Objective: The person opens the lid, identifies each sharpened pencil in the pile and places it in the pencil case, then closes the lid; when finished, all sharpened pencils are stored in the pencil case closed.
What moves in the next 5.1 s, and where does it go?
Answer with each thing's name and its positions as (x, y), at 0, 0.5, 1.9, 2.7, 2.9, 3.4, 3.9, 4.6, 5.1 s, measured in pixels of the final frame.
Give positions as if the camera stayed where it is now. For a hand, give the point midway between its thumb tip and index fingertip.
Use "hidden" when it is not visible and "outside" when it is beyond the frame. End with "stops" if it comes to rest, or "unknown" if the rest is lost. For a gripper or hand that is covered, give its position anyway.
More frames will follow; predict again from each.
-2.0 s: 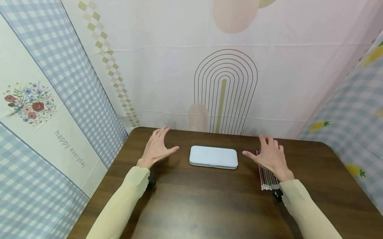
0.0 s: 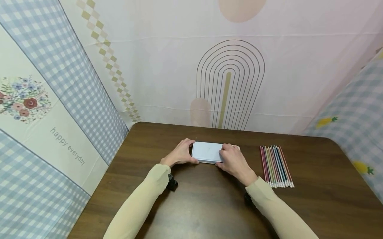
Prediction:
light blue hinged pencil case: (215, 153) (215, 153) (215, 152) (217, 148) stops
right hand: (220, 161) (222, 161) (223, 155) (223, 133) (224, 131) (224, 129) (239, 131) (280, 158) (286, 168)

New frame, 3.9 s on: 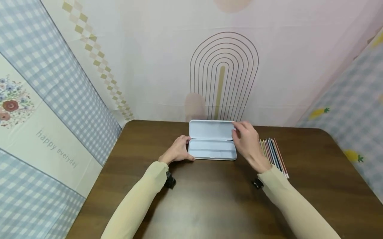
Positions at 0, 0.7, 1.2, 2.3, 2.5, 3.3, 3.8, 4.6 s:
right hand: (235, 125) (275, 150) (282, 159) (284, 164) stops

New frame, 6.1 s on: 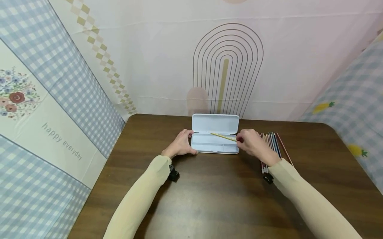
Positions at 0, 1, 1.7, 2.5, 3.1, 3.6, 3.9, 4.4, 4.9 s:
yellow pencil: (229, 139) (214, 141) stops
right hand: (238, 143) (224, 142) (224, 143) (224, 144) (224, 143) (225, 140) (231, 139) (247, 142) (263, 147)

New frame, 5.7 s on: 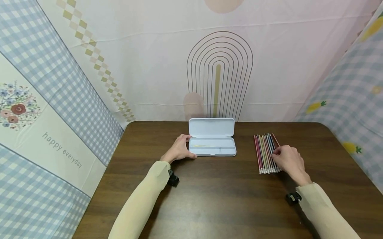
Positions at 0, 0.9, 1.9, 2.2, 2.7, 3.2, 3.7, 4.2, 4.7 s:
dark blue pencil: (276, 152) (276, 152) (277, 152) (277, 152) (277, 147) (261, 143) (244, 141) (229, 140) (219, 141)
right hand: (274, 155) (280, 158) (281, 159) (281, 159) (281, 156) (269, 151) (253, 147) (238, 144) (230, 144)

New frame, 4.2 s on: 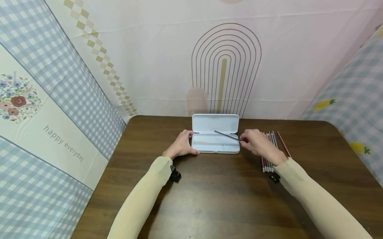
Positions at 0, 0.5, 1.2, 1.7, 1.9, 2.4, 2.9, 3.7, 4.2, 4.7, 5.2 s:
dark blue pencil: (233, 137) (223, 139) (216, 141) stops
right hand: (242, 142) (234, 141) (227, 141) (224, 142) (224, 142) (225, 141) (224, 142) (231, 137) (248, 140) (266, 149) (276, 159)

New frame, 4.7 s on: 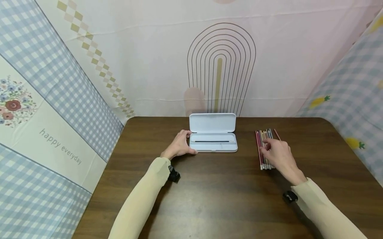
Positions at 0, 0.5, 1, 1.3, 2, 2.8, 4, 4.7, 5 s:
silver-white pencil: (272, 145) (272, 145) (272, 145) (273, 148) (274, 147) (276, 145) (249, 139) (230, 138) (225, 137)
right hand: (263, 146) (274, 155) (276, 156) (278, 159) (280, 158) (278, 156) (258, 148) (243, 144) (238, 143)

